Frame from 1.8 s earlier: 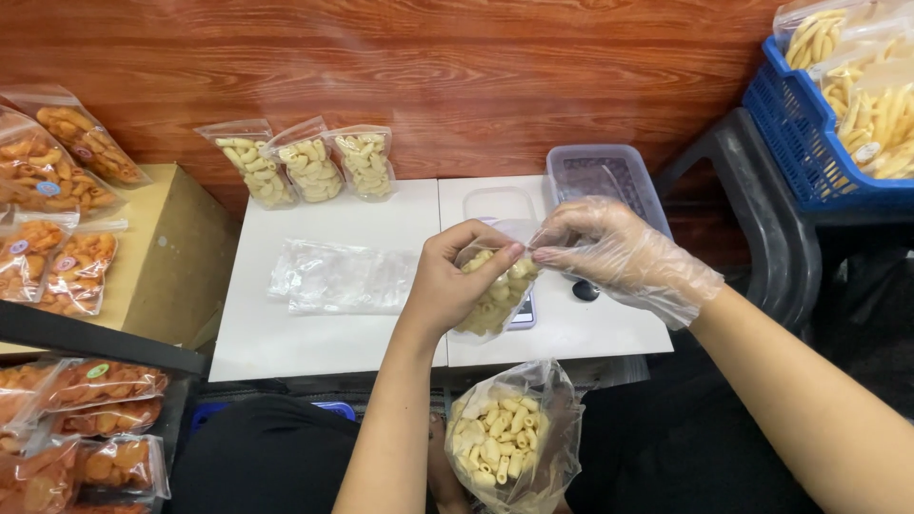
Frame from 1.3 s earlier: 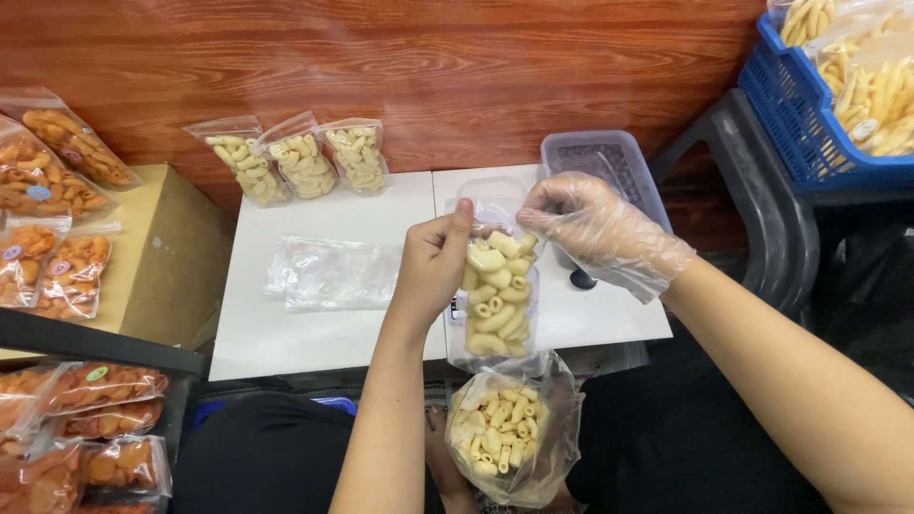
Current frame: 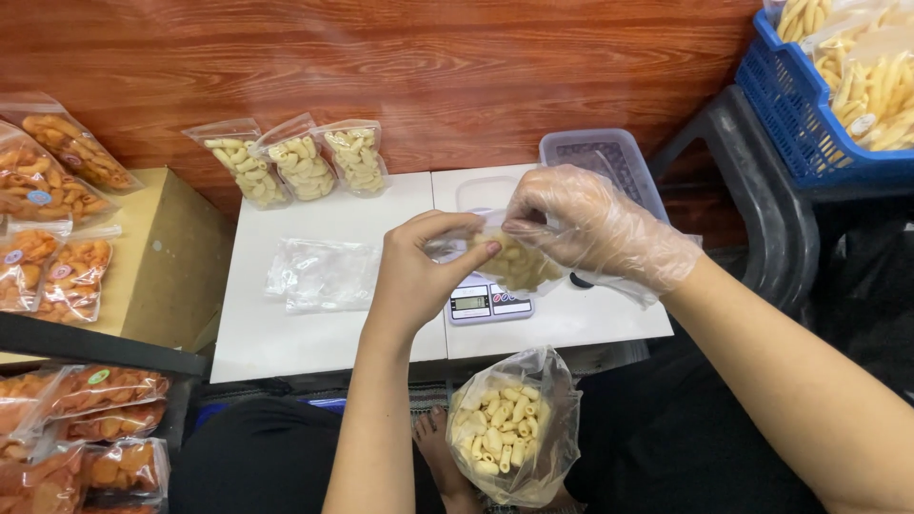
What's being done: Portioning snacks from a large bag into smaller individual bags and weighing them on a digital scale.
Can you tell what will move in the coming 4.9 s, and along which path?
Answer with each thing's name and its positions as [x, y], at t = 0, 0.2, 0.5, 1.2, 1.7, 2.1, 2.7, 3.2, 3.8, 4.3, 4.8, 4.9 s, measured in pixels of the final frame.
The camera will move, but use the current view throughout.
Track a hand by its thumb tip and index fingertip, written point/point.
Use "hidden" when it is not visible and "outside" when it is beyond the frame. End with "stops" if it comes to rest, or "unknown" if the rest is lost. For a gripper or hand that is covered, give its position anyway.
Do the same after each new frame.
small zip bag of pale tube snacks: [517, 260] [518, 262] [525, 269] [518, 258] [533, 266] [540, 258] [542, 256] [543, 243] [549, 249] [570, 241] stops
left hand: [498, 246]/[487, 221] [504, 246]/[502, 234] [504, 241]/[504, 237] [492, 234]/[501, 234] [495, 233]/[505, 232] [498, 241]/[508, 235] [499, 244]/[505, 239] [503, 247]/[508, 237] [512, 261]/[512, 264] [514, 268]/[510, 277] [520, 265]/[506, 288] [519, 264]/[505, 288]
right hand: [505, 225]/[514, 230] [505, 230]/[513, 233] [504, 227]/[510, 229] [496, 227]/[505, 230] [509, 217]/[514, 220] [515, 213]/[521, 216] [521, 211]/[523, 212] [529, 203]/[530, 204] [529, 213]/[528, 213] [541, 194]/[540, 192] [549, 190]/[549, 188] [549, 190]/[548, 188]

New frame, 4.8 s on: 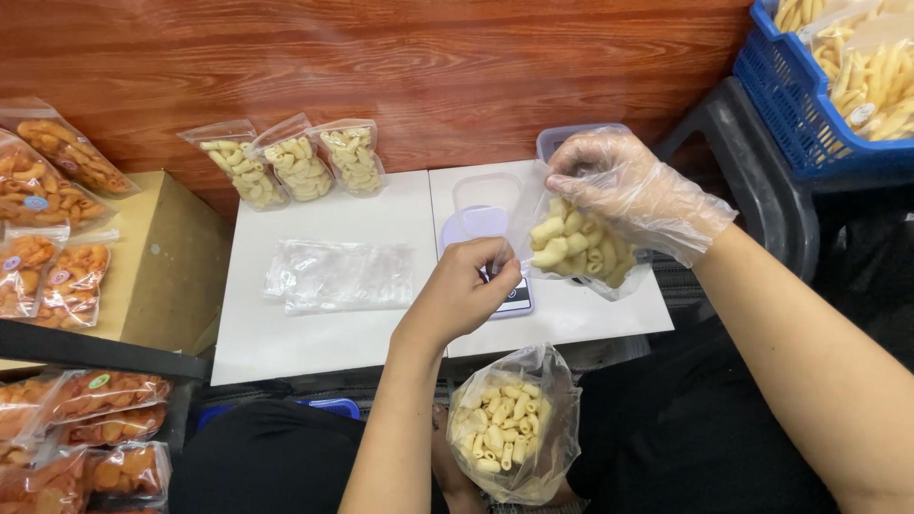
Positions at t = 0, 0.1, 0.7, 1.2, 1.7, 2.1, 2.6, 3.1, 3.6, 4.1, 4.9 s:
small zip bag of pale tube snacks: [574, 240] [574, 241] [565, 248] [563, 248] [550, 248] [561, 255] [558, 268] [561, 272] [555, 271] [545, 270] [556, 240]
left hand: [517, 264]/[504, 287] [517, 263]/[503, 288] [512, 256]/[502, 283] [511, 252]/[506, 273] [508, 254]/[506, 262] [514, 260]/[515, 273] [510, 266]/[508, 279] [513, 265]/[512, 280] [510, 259]/[510, 278] [509, 249]/[512, 258] [498, 249]/[501, 247]
right hand: [545, 188]/[545, 186] [545, 188]/[544, 186] [534, 195]/[539, 198] [531, 198]/[535, 197] [528, 205]/[530, 204] [525, 212]/[527, 210] [518, 225]/[518, 223] [519, 228]/[518, 226] [516, 232]/[517, 232] [511, 237]/[515, 234] [536, 193]/[535, 191]

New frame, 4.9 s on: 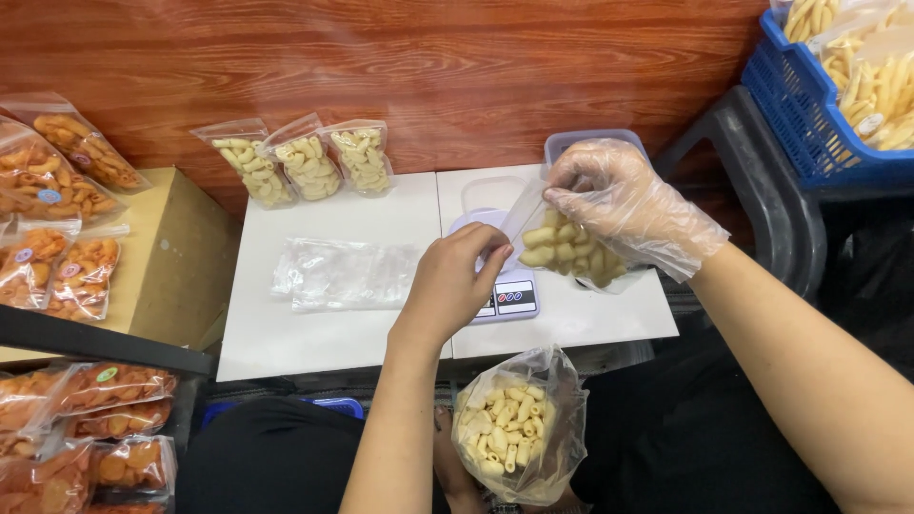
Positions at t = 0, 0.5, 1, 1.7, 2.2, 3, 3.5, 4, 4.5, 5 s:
small zip bag of pale tube snacks: [566, 243] [544, 256] [549, 250] [514, 213] [502, 239] [496, 134] [420, 126] [410, 153] stops
left hand: [507, 251]/[510, 250] [512, 246]/[511, 239] [509, 234]/[513, 235] [507, 231]/[489, 205] [509, 233]/[502, 212] [360, 165]/[341, 122] [337, 239]/[317, 213] [338, 229]/[323, 209] [334, 234]/[320, 212] [340, 249]/[327, 226]
right hand: [546, 196]/[545, 194] [524, 225]/[527, 221] [526, 210]/[528, 208] [547, 164]/[549, 165] [511, 190]/[512, 186] [547, 91]/[542, 99] [433, 90]/[431, 83] [415, 129]/[417, 120] [422, 126]/[424, 112] [490, 159]/[484, 144]

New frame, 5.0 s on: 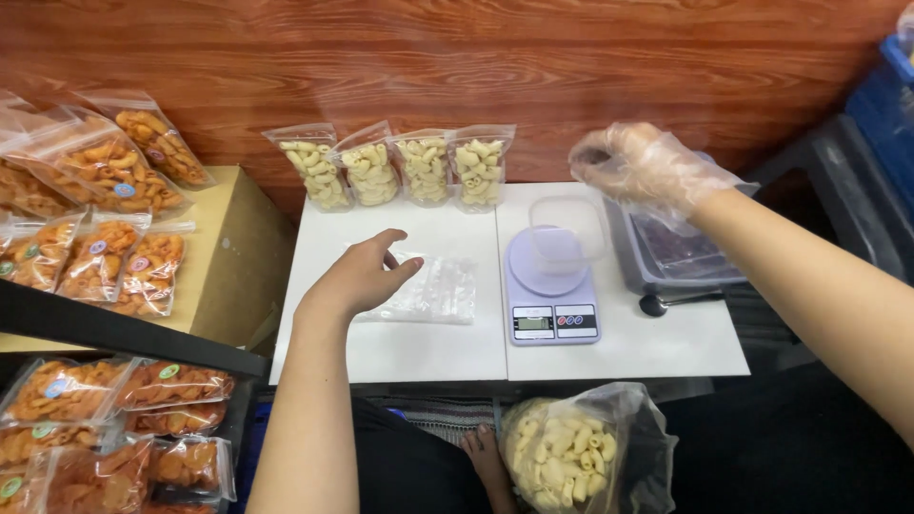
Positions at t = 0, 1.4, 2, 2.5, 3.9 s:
empty clear zip bag: [674, 240] [667, 220] [667, 213] [673, 205] [596, 198]
left hand: [418, 266]/[400, 239] [522, 347]/[518, 319] [541, 274]/[544, 248] [533, 278]/[533, 235] [559, 244]/[558, 208]
right hand: [580, 181]/[571, 164] [687, 290]/[665, 237] [680, 272]/[671, 269] [701, 231]/[690, 224] [654, 203]/[648, 193]

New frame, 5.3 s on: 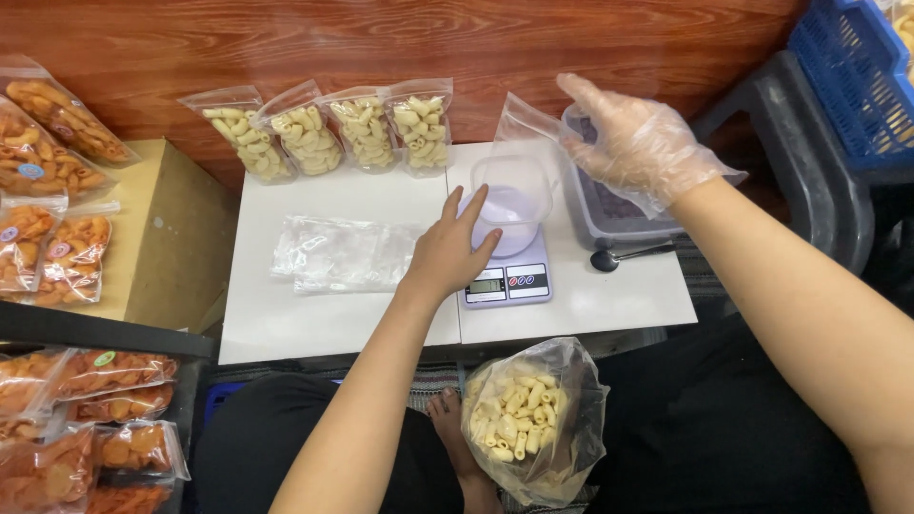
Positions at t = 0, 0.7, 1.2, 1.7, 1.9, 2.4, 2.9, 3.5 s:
empty clear zip bag: [523, 154] [527, 155] [527, 155] [527, 155] [525, 157] [687, 50] [627, 148] [616, 152]
left hand: [495, 230]/[484, 188] [408, 163]/[397, 154] [411, 163]/[400, 153] [433, 182]/[416, 168] [451, 203]/[433, 183] [451, 209]/[438, 184] [504, 272]/[499, 249] [394, 277]/[377, 230]
right hand: [569, 141]/[563, 77] [581, 303]/[548, 290] [566, 296]/[553, 294] [560, 208]/[582, 194] [549, 153]/[554, 142] [742, 32]/[737, 47] [679, 158]/[666, 155] [599, 226]/[586, 237]

